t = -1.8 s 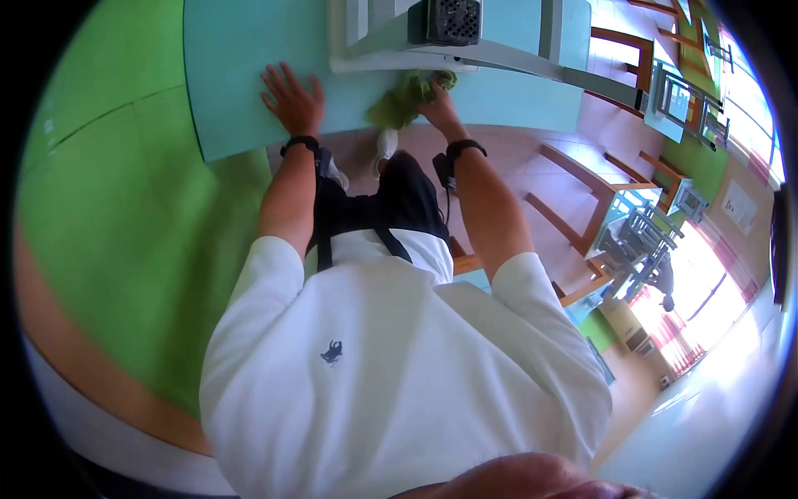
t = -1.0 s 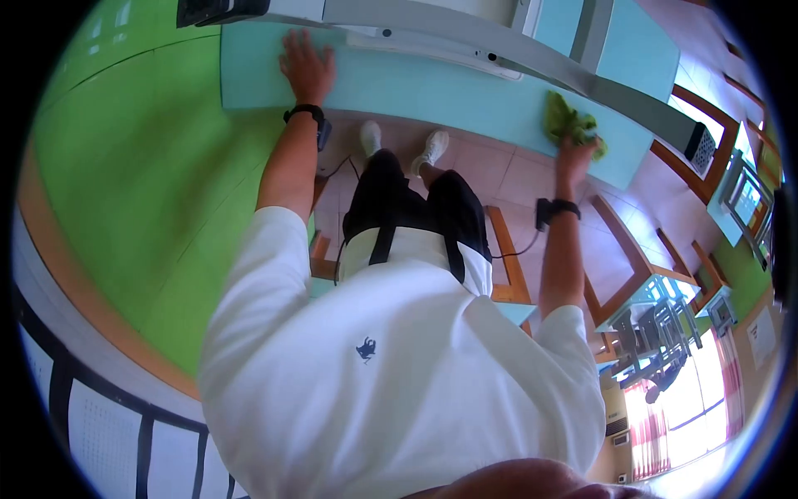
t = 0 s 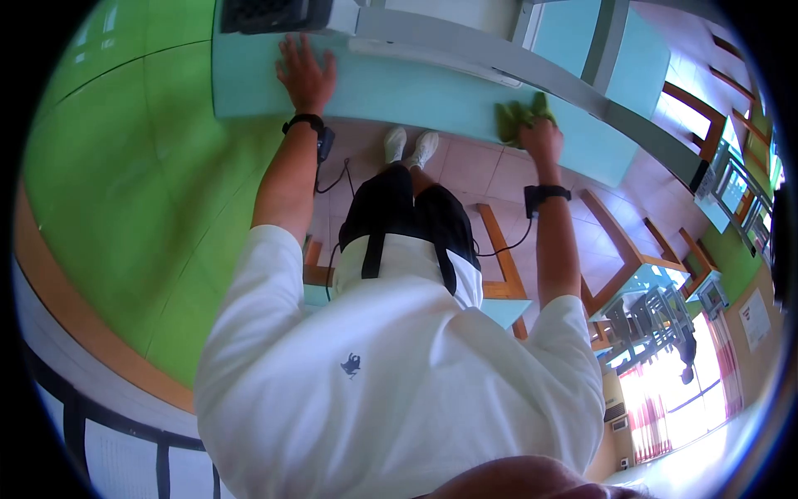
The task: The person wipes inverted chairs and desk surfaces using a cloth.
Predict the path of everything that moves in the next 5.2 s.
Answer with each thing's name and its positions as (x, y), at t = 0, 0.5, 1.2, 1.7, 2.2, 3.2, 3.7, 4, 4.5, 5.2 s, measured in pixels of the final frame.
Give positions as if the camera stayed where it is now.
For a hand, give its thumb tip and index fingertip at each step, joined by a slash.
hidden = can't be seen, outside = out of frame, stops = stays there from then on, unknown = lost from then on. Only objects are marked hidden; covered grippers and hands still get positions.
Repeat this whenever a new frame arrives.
green cleaning cloth: (522, 119) (408, 97) (569, 139) (600, 131) (573, 152) (501, 117) (436, 109) (455, 85) (420, 92) (580, 109)
left hand: (329, 53)/(305, 36) (328, 52)/(302, 33) (402, 104)/(383, 81) (472, 132)/(455, 115) (556, 176)/(572, 152) (494, 138)/(488, 94) (441, 134)/(445, 87) (455, 121)/(466, 90) (421, 103)/(420, 80) (581, 112)/(583, 84)
right hand: (524, 126)/(534, 123) (403, 108)/(418, 105) (573, 147)/(576, 140) (605, 133)/(618, 122) (569, 168)/(577, 140) unknown

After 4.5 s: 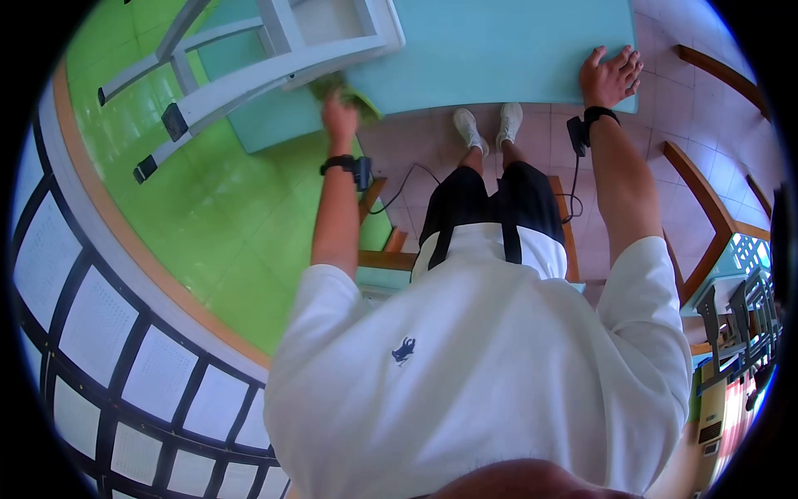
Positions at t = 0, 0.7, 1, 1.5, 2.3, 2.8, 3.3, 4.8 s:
green cleaning cloth: (342, 94) (492, 25) outside outside outside outside outside outside
left hand: (347, 102)/(337, 85) (501, 28)/outside outside outside outside (638, 30)/(644, 8) outside outside

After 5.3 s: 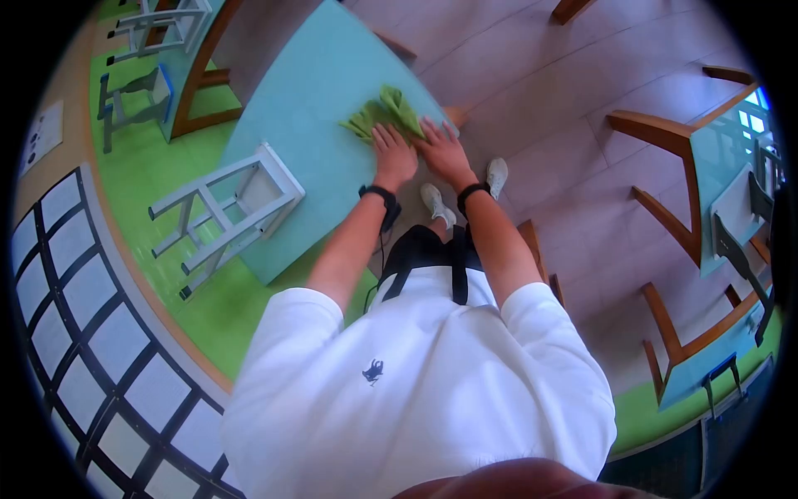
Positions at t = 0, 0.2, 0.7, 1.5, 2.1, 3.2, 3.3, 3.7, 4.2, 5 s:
green cleaning cloth: (384, 116) (416, 132) (441, 120) (577, 6) outside outside outside hidden hidden hidden
left hand: (412, 146)/(384, 127) (434, 160)/(417, 133) (447, 112)/(417, 95) (579, 30)/(568, 18) outside outside outside unknown
right hand: (424, 149)/(412, 132) (460, 185)/(451, 176) (488, 164)/(489, 163) (601, 10)/(604, 5) outside unknown

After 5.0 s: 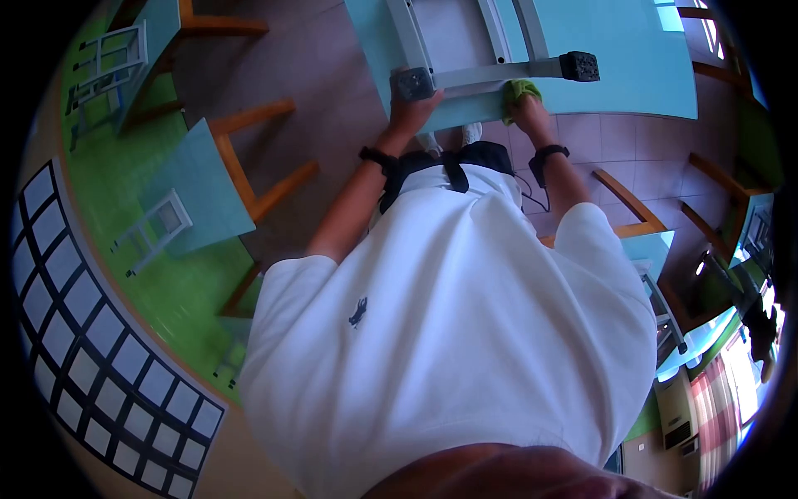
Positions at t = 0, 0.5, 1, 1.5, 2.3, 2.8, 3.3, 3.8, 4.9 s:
green cleaning cloth: (520, 96) (424, 103) (403, 48) (400, 64) (389, 19) (407, 72) (398, 45) outside (412, 87)
left hand: (441, 92)/(430, 83) (432, 113)/(422, 91) (411, 53)/(394, 32) (408, 84)/(410, 70) (400, 31)/(400, 26) (403, 85)/(410, 73) (406, 61)/(405, 44) (397, 5)/outside (413, 102)/(414, 91)
right hand: (509, 106)/(517, 105) (442, 122)/(427, 113) (458, 79)/(449, 78) (457, 36)/(463, 37) stops

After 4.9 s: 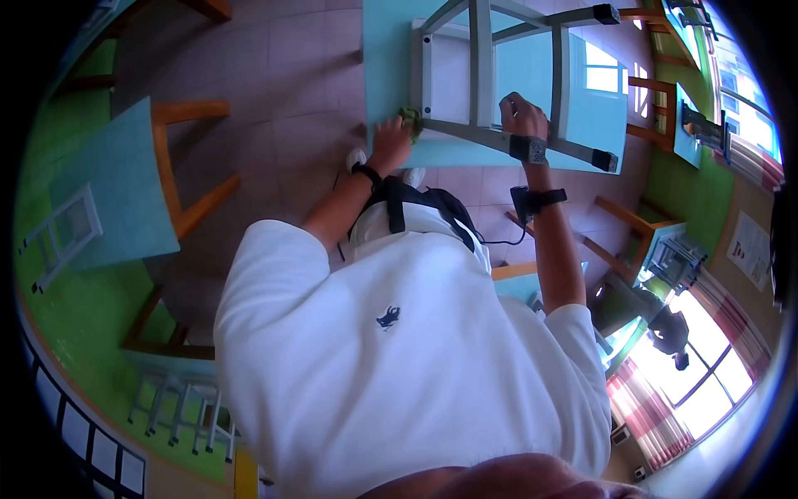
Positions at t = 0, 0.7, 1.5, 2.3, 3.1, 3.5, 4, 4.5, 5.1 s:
green cleaning cloth: (408, 122) (416, 74) (444, 147) (432, 149) (519, 159) (523, 101) (513, 122) (515, 101) (512, 135)
left hand: (405, 137)/(407, 127) (406, 84)/(412, 75) (441, 162)/(440, 149) (445, 156)/(437, 139) (507, 169)/(513, 151) (514, 157)/(521, 146) (540, 110)/(538, 98) (532, 112)/(519, 92) (519, 119)/(521, 97)
right hand: (508, 100)/(507, 105) (509, 100)/(509, 104) (498, 118)/(498, 116) (529, 180)/(523, 172) (517, 164)/(520, 148) (504, 108)/(509, 85) (500, 135)/(494, 122) (504, 101)/(501, 91) (496, 134)/(500, 125)

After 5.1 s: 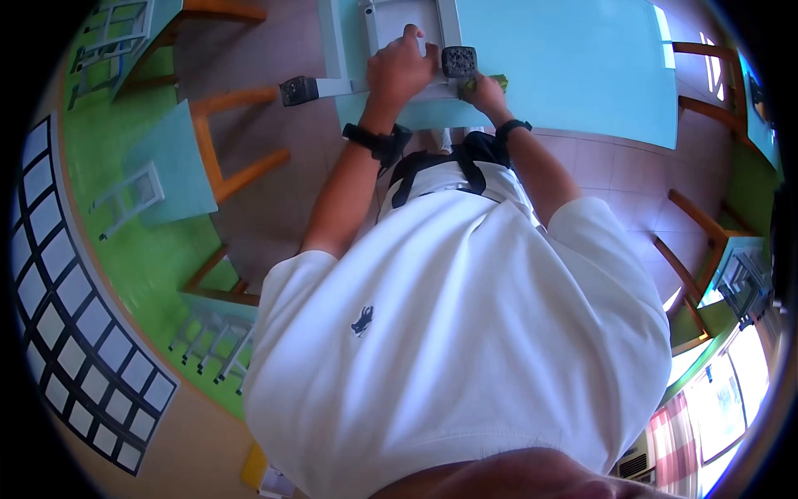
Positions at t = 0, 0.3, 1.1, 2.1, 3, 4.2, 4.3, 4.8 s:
green cleaning cloth: (484, 86) (482, 97) (496, 83) (496, 83) (496, 83) (531, 106) (536, 98) (505, 90)
left hand: (425, 58)/(416, 34) (423, 57)/(420, 39) (428, 49)/(415, 43) (426, 47)/(415, 42) (417, 54)/(417, 39) (462, 99)/(457, 91) (461, 97)/(455, 93) (458, 99)/(454, 100)
right hand: (465, 88)/(471, 78) (464, 110)/(470, 93) (463, 91)/(466, 89) (459, 90)/(461, 85) (465, 106)/(456, 93) (539, 120)/(537, 94) (539, 108)/(541, 83) (511, 105)/(511, 76)

